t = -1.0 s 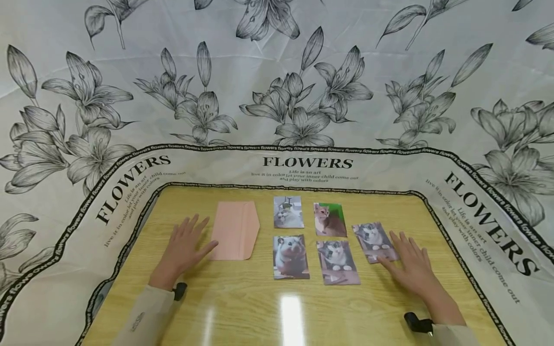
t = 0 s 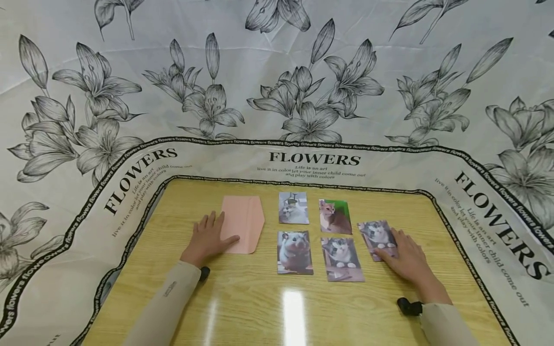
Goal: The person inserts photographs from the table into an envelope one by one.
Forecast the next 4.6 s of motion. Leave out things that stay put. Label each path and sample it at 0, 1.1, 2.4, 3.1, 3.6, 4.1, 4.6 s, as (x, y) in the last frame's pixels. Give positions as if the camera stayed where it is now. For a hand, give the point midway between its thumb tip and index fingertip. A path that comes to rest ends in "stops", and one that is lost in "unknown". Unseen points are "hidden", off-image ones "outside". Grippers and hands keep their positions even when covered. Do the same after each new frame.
right hand: (392, 238) (393, 242) (395, 242) (395, 242) (395, 242) (399, 240) (404, 233)

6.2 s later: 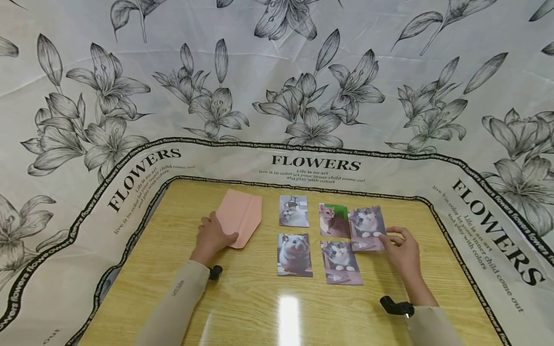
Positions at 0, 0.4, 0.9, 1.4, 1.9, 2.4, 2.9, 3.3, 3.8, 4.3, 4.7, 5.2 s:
pink envelope: (239, 217) (246, 214) (255, 213) stops
gray and white kitten photo: (368, 228) (357, 223) (337, 217) (318, 212) (297, 208) (289, 208) (282, 206) (278, 205) (275, 205) (271, 207) (270, 208) (267, 210)
left hand: (234, 223) (241, 223) (253, 223) (259, 223) stops
right hand: (390, 231) (381, 229) (362, 220) (340, 215) (320, 211) (310, 210) (300, 208) (293, 208) (288, 209) (282, 212) (280, 214) (289, 213)

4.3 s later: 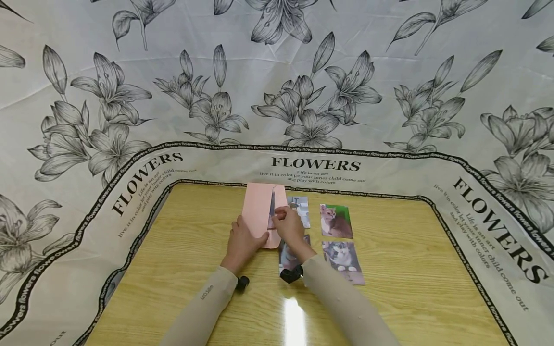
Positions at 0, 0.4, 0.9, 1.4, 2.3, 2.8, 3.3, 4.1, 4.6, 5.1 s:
cat photo with green background: (336, 221) (336, 221) (336, 221) (336, 221) (336, 221) (336, 221) (336, 221) (335, 220) (333, 220) (324, 211)
right hand: (282, 213) (281, 215) (289, 214) (309, 214) (352, 222) (355, 230) (353, 231) (354, 229) (356, 223) (346, 217)

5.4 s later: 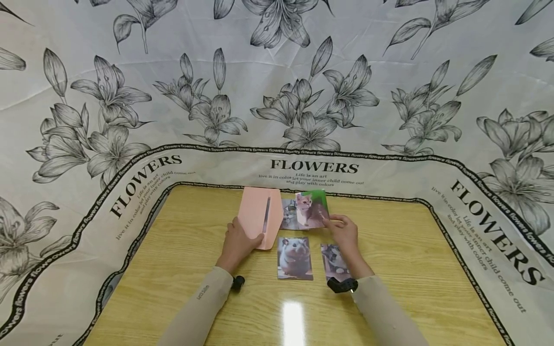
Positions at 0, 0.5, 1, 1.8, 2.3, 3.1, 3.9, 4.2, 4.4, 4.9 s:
cat photo with green background: (313, 210) (296, 209) (287, 210) (281, 209) (278, 210) (274, 208) stops
right hand: (334, 218) (318, 217) (307, 218) (301, 215) (297, 213) (288, 215) (285, 214) (282, 215) stops

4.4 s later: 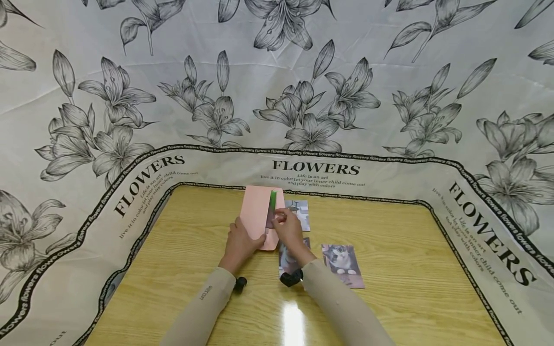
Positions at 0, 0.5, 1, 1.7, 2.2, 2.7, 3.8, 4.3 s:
right hand: (282, 215) (280, 216) (279, 216) (296, 213) (312, 216) (314, 220) stops

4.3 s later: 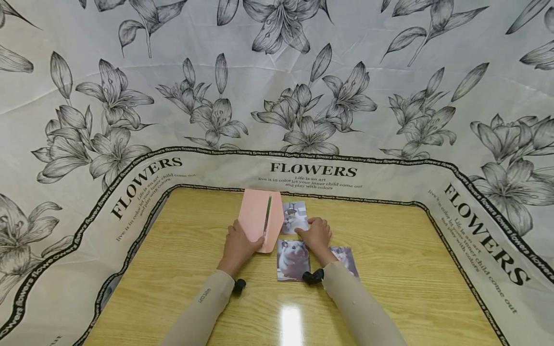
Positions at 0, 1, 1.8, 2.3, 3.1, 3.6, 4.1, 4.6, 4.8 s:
pale gray animal photo: (295, 217) (295, 219) (302, 205) (295, 203) (282, 207) (279, 211) (278, 213) stops
right hand: (310, 225) (313, 222) (322, 210) (315, 208) (300, 212) (298, 215) (296, 217) (292, 217) (290, 217)

